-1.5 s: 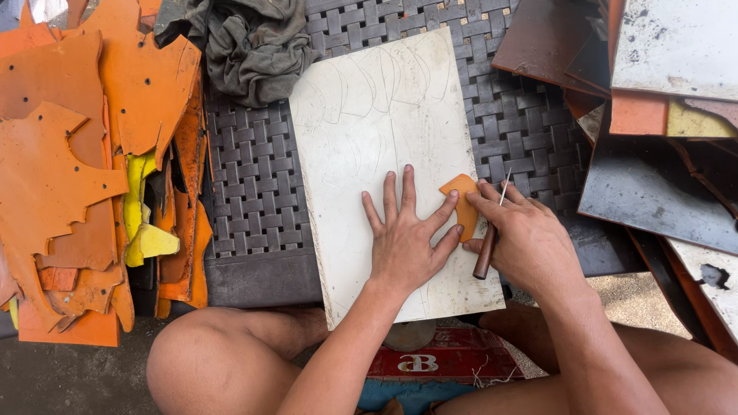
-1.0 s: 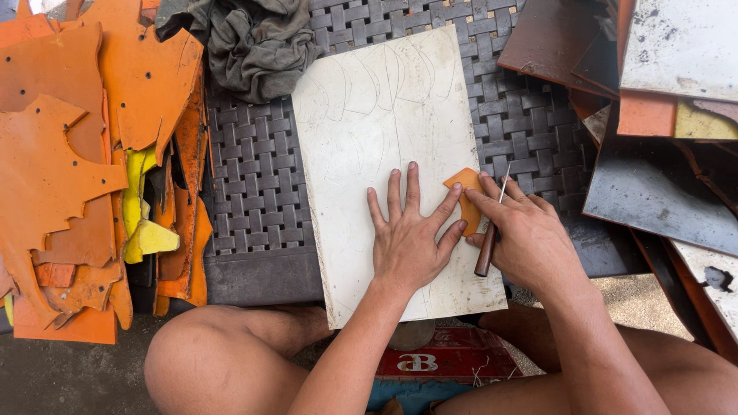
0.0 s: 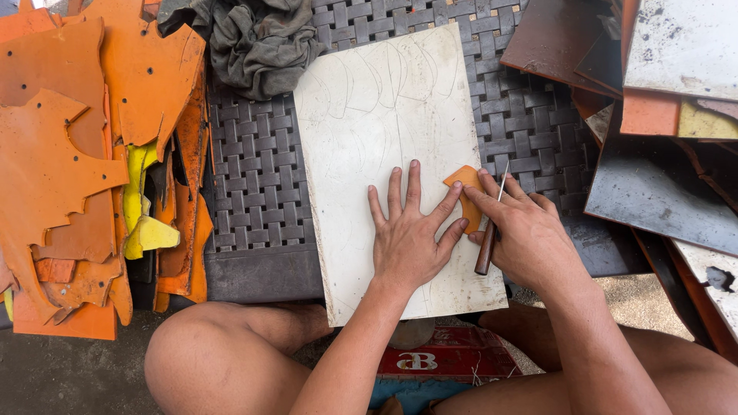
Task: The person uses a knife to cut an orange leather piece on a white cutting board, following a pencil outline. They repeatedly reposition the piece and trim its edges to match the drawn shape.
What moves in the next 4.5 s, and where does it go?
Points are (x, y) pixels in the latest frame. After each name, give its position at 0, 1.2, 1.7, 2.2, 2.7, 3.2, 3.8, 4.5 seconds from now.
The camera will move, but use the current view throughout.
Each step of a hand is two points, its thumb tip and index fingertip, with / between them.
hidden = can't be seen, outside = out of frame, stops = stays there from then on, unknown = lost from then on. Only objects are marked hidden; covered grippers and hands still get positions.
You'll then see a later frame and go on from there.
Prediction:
small orange curved template piece: (468, 193) (467, 193) (471, 189) (474, 185) (475, 184) (473, 184) (466, 169) hidden
wooden-handled pointed knife (awl): (490, 233) (489, 234) (498, 228) (535, 119) (535, 122) (533, 210) (511, 294) (487, 295)
right hand: (476, 232)/(467, 188) (473, 233)/(467, 188) (475, 229)/(478, 183) (502, 104)/(492, 141) (495, 111)/(490, 146) (503, 178)/(502, 201) (491, 266)/(479, 248) (459, 264)/(463, 259)

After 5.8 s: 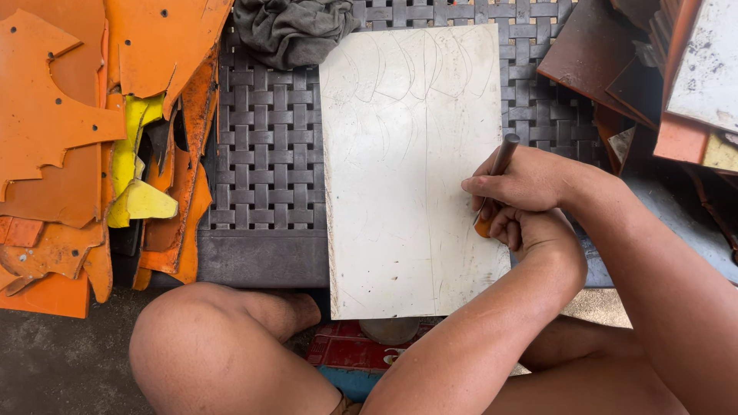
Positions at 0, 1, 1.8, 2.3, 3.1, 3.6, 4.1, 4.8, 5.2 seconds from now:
small orange curved template piece: (484, 226) (487, 206) (476, 210) (310, 224) (314, 219) (376, 263) (374, 239) (391, 240) (392, 244)
wooden-handled pointed knife (awl): (498, 173) (513, 127) (669, 268) (561, 290) (466, 277) (466, 264) (454, 253) (422, 273) (421, 269)
white board with traced outlines: (415, 171) (415, 171) (415, 171) (415, 171) (446, 154) (443, 132) (447, 151) stops
left hand: (505, 239)/(498, 218) (502, 239)/(496, 215) (473, 264)/(463, 254) (339, 250)/(308, 231) (314, 246)/(302, 228) (360, 255)/(387, 258) (362, 245)/(360, 230) (399, 279)/(386, 238) (393, 275)/(390, 240)
right hand: (463, 184)/(480, 210) (474, 129)/(482, 157) (601, 243)/(605, 213) (539, 279)/(546, 255) (446, 310)/(463, 270) (442, 291)/(464, 264) (425, 269)/(444, 239) (401, 295)/(401, 238) (401, 296)/(401, 236)

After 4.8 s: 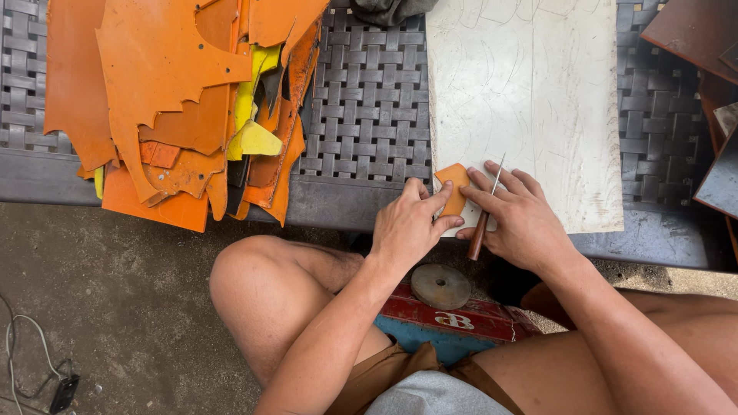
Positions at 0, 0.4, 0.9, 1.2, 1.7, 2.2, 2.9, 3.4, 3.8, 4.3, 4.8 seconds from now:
wooden-handled pointed knife (awl): (483, 219) (483, 215) (482, 215) (482, 215) (483, 214) (483, 212) (519, 129) (525, 148) (502, 249) (455, 294) (456, 290)
left hand: (460, 224)/(450, 188) (453, 221)/(452, 190) (454, 223)/(451, 191) (455, 223)/(452, 191) (447, 211)/(451, 190) (440, 210)/(450, 181) (438, 211)/(446, 183) (438, 212)/(450, 186) (443, 208)/(444, 193) (472, 188)/(468, 195) (467, 200)/(463, 203)
right hand: (460, 238)/(466, 186) (460, 240)/(466, 185) (460, 237)/(465, 186) (459, 237)/(466, 186) (458, 237)/(466, 187) (459, 237)/(465, 184) (490, 123)/(482, 149) (489, 135)/(481, 160) (481, 213)/(483, 236) (440, 265)/(442, 247) (437, 259)/(443, 241)

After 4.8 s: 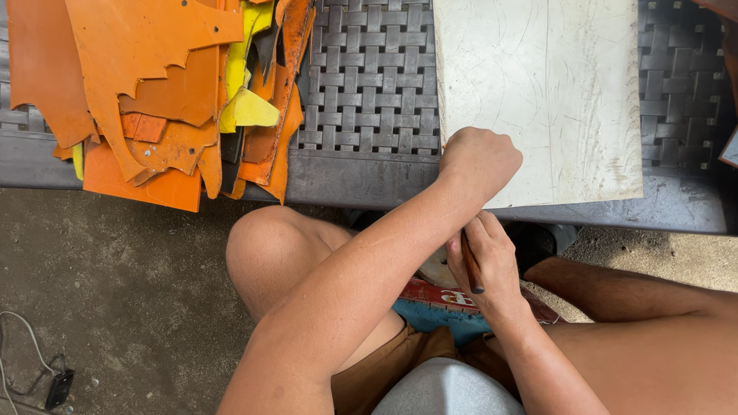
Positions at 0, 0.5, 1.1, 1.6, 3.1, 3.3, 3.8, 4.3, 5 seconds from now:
small orange curved template piece: (457, 153) (452, 151) (461, 187) (463, 186) (454, 166) (453, 164) (470, 200) (487, 179) (494, 169)
wooden-handled pointed knife (awl): (470, 263) (646, 215) (470, 128) (457, 133) (593, 65) (662, 186) (626, 197) (530, 206) (525, 203)
left hand: (476, 171)/(473, 175) (475, 180)/(468, 172) (487, 193)/(474, 182) (490, 196)/(476, 183) (468, 185)/(457, 179) (465, 215)/(453, 213) (435, 212)/(451, 180) (478, 206)/(478, 165) (485, 194)/(490, 160)
right hand: (450, 232)/(455, 213) (609, 154)/(579, 146) (438, 148)/(453, 168) (430, 158)/(452, 168) (526, 68)/(525, 96) (600, 161)/(586, 176) (587, 180)/(582, 168) (503, 215)/(505, 171) (496, 208)/(497, 170)

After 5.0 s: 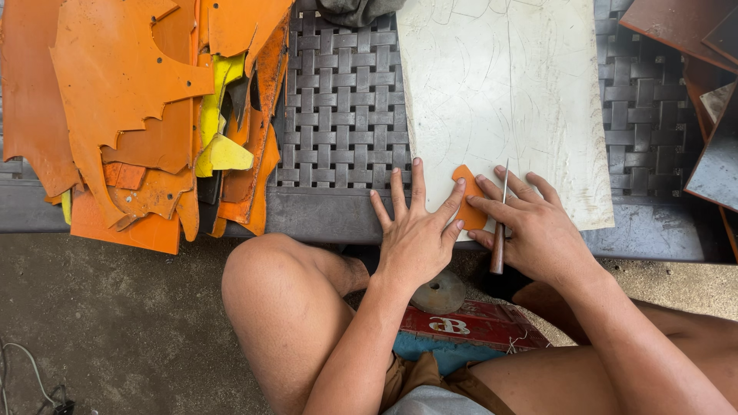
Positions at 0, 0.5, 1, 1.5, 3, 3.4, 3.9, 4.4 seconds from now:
wooden-handled pointed knife (awl): (500, 232) (500, 231) (499, 231) (500, 230) (495, 232) (495, 232) (550, 158) (536, 170)
left hand: (463, 222)/(466, 188) (463, 223)/(465, 188) (462, 223)/(466, 190) (436, 215)/(463, 189) (460, 221)/(470, 193) (453, 221)/(463, 190) (452, 215)/(465, 183) (455, 210)/(462, 176)
right hand: (473, 237)/(472, 199) (474, 238)/(470, 200) (472, 238)/(470, 200) (474, 238)/(471, 201) (467, 240)/(470, 202) (469, 240)/(470, 202) (521, 140)/(498, 158) (499, 153)/(486, 169)

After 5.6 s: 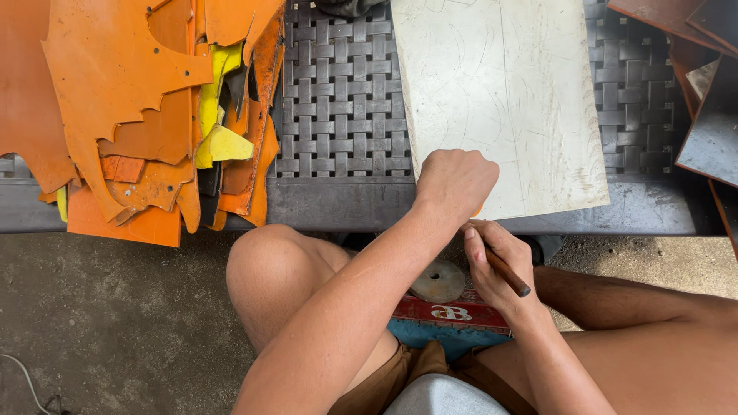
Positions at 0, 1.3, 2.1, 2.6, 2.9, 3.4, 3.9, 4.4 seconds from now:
wooden-handled pointed knife (awl): (498, 265) (485, 146) (446, 164) (466, 108) (460, 106) (508, 101) (453, 108) (473, 96)
left hand: (464, 183)/(461, 193) (503, 221)/(492, 215) (497, 224)/(484, 222) (479, 220)/(468, 206) stops
right hand: (469, 230)/(464, 224) (439, 144)/(448, 174) (419, 165)/(447, 170) (431, 120)/(453, 146) (428, 120)/(451, 144) (466, 103)/(479, 136) (422, 122)/(449, 147) (438, 108)/(462, 136)

